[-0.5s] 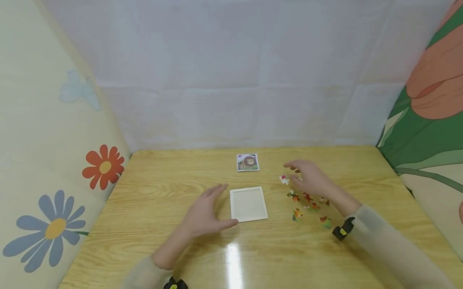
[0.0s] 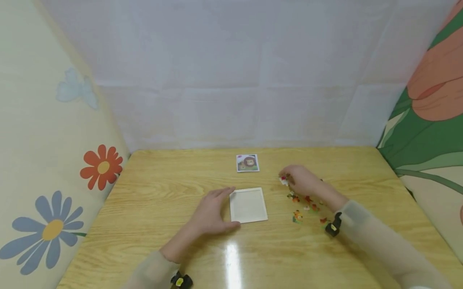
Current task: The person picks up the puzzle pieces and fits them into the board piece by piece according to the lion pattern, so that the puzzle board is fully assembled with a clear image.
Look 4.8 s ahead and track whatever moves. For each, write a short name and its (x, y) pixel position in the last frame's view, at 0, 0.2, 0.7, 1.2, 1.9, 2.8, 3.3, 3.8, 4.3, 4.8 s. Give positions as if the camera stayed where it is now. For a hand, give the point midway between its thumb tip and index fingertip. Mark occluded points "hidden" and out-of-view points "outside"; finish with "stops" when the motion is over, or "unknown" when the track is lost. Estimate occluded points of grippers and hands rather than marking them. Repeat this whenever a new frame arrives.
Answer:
white puzzle piece with pink mark: (284, 181) (284, 181) (283, 181) (267, 178) (241, 194) (238, 196) stops
right hand: (268, 177) (268, 179) (266, 180) (251, 177) (227, 193) (226, 196) (225, 196) (239, 180) (274, 164) (287, 170)

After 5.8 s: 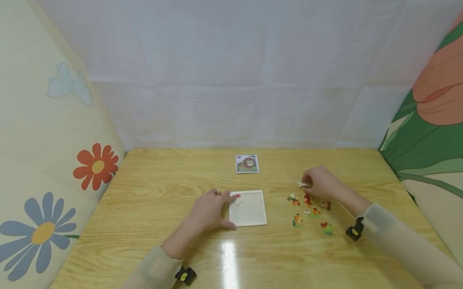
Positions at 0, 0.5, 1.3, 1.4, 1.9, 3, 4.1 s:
white puzzle piece with red-brown mane patch: (305, 185) (301, 183) (286, 178) (283, 178) (263, 186) (246, 197) (245, 198)
right hand: (287, 187) (284, 184) (269, 179) (266, 179) (248, 187) (232, 198) (230, 200)

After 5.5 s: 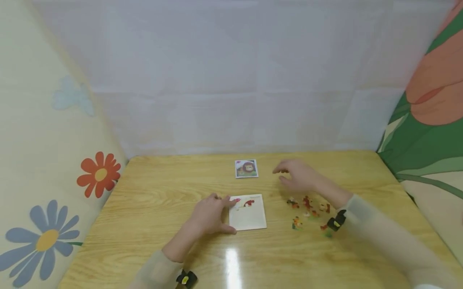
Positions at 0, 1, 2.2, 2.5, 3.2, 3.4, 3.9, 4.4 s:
puzzle piece with dark corner and red mane: (319, 188) (319, 188) (314, 184) (302, 180) (278, 185) (271, 188) (259, 194) (255, 199)
right hand: (260, 175) (298, 179) (296, 185) (284, 179) (261, 184) (255, 188) (243, 194) (240, 199)

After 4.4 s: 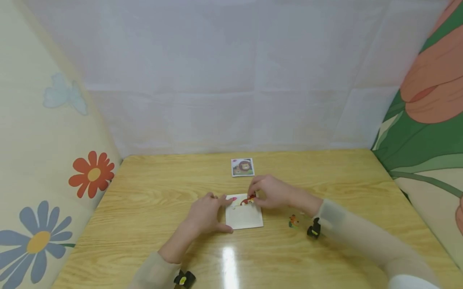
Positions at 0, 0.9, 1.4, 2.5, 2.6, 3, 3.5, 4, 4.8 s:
right hand: (236, 198) (237, 200) (238, 201) (238, 202) (238, 201) (244, 190) (262, 180) (274, 186) (272, 203)

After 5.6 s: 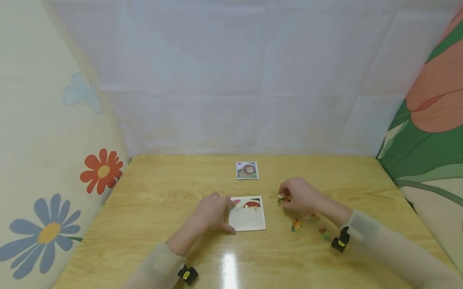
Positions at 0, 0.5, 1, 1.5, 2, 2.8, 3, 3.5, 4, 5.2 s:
green, white and orange puzzle piece: (284, 197) (270, 193) (252, 201) (242, 206) stops
left hand: (220, 216) (221, 216) (222, 214) (223, 208) stops
right hand: (266, 198) (252, 194) (237, 199) (228, 206) (225, 206) (225, 206) (225, 206) (235, 197) (265, 179) (293, 199)

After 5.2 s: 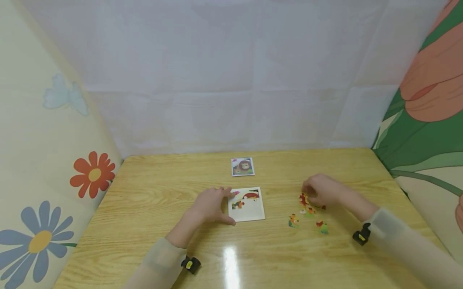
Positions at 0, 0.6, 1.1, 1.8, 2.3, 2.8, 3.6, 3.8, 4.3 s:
red and orange puzzle piece: (304, 199) (303, 199) (303, 197) (288, 192) (268, 193) (253, 201) (246, 203) stops
right hand: (290, 194) (288, 196) (287, 198) (272, 192) (253, 194) (237, 200) (233, 202) stops

